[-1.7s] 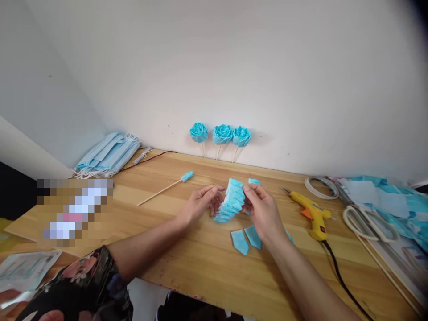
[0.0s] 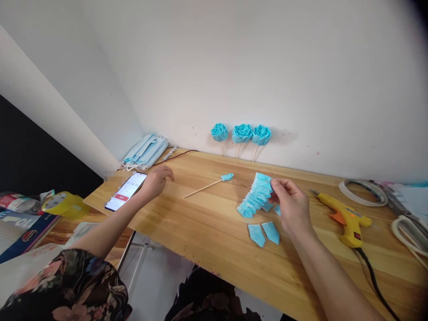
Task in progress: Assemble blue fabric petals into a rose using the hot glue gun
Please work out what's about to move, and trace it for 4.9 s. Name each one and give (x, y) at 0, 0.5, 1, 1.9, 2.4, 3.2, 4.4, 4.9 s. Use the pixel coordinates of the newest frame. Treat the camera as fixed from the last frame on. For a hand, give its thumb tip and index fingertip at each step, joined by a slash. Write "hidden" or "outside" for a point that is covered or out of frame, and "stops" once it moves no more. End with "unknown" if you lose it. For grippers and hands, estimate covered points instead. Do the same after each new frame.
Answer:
strip of overlapping blue fabric petals: (256, 195) (256, 195) (258, 197) (257, 199) (257, 199) (253, 201) (261, 196) (275, 189)
wooden skewer with blue fabric bud: (217, 182) (217, 182) (217, 182) (215, 183) (223, 190) stops
left hand: (163, 180)/(175, 181) (152, 186)/(160, 194) (160, 193)/(164, 199) (189, 199)/(188, 196) (184, 172)/(194, 175) (160, 290)/(165, 295) (191, 300)/(203, 297) (218, 203)/(220, 191)
right hand: (270, 179)/(271, 185) (271, 179)/(271, 185) (272, 179)/(272, 184) (271, 179)/(270, 184) (270, 180)/(270, 184) (267, 182)/(267, 186) (278, 178)/(278, 184) (293, 174)/(292, 180)

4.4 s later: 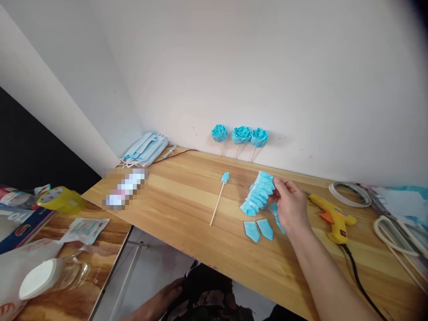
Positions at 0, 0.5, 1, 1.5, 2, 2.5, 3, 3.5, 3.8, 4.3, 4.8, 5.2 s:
strip of overlapping blue fabric petals: (258, 193) (271, 187) (274, 186) (240, 210) stops
wooden skewer with blue fabric bud: (222, 188) (222, 188) (218, 175) (233, 176) (245, 186) (236, 188) stops
left hand: (189, 292)/(199, 290) (217, 201)/(219, 189) (207, 180)/(215, 171) (225, 182)/(227, 176) (246, 192)/(248, 184) (238, 190)/(240, 189) (238, 187)/(242, 189) (240, 194)/(240, 187) (239, 189)/(237, 192) (239, 188)/(240, 191) (239, 189)/(235, 192) (238, 186)/(228, 195)
right hand: (274, 177)/(274, 184) (288, 174)/(287, 180) (291, 175)/(290, 183) (254, 185)/(251, 181) (252, 186)/(250, 185) (249, 191)/(246, 187) (252, 189)/(245, 178) (245, 191)/(248, 192) (262, 182)/(251, 184) (253, 187)/(247, 190) stops

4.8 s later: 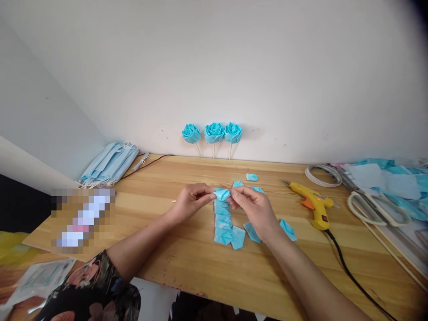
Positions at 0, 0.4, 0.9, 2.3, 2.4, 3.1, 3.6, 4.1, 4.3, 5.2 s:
left hand: (218, 196)/(215, 199) (216, 193)/(208, 203) (216, 197)/(221, 199) (217, 198)/(219, 194) (216, 196)/(217, 193) (212, 193)/(215, 187) (211, 193)/(213, 192) stops
right hand: (231, 190)/(228, 197) (232, 189)/(228, 194) (231, 190)/(231, 194) (225, 198)/(225, 198) (225, 198)/(223, 191) (236, 187)/(232, 187) (232, 188)/(231, 199) (230, 194)/(231, 202) stops

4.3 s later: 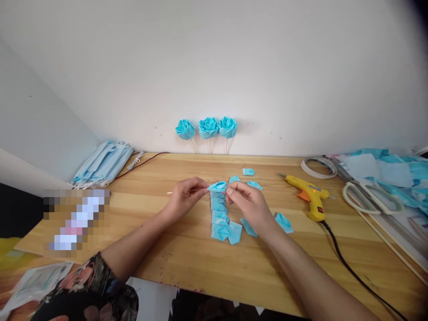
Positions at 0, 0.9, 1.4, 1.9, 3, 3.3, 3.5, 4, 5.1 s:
wooden skewer with blue fabric bud: (209, 188) (209, 188) (208, 188) (209, 190) (208, 192) (208, 192) (207, 189) (211, 197) (208, 189)
right hand: (227, 188)/(227, 197) (227, 190)/(227, 194) (234, 182)/(230, 183) (230, 186)/(228, 192) (229, 192)/(226, 198) (231, 190)/(226, 195) (235, 187)/(225, 182) (216, 203)/(216, 192) (231, 187)/(230, 199)

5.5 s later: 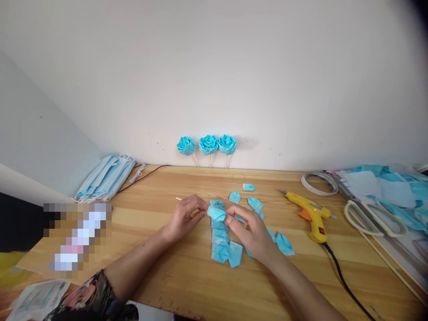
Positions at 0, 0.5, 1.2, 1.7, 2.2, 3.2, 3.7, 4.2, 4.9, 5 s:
right hand: (226, 215)/(228, 227) (227, 215)/(227, 226) (226, 212)/(226, 215) (233, 208)/(232, 213) (226, 212)/(227, 213) (233, 209)/(230, 211) (228, 211)/(227, 214) (235, 206)/(233, 213) (233, 207)/(224, 205) (236, 205)/(228, 203)

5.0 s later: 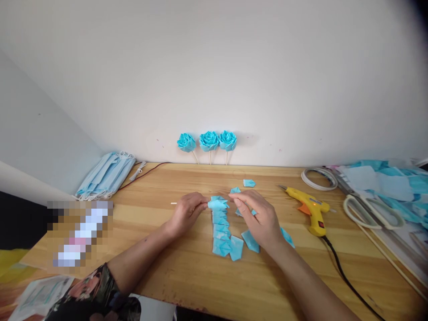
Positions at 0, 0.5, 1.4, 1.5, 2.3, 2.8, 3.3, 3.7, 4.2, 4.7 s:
right hand: (237, 200)/(229, 199) (236, 201)/(233, 206) (226, 207)/(228, 210) (227, 207)/(228, 211) (232, 203)/(232, 205) (228, 210)/(225, 215) (226, 209)/(224, 212) (235, 200)/(233, 203) (228, 205)/(226, 206) (234, 202)/(226, 197)

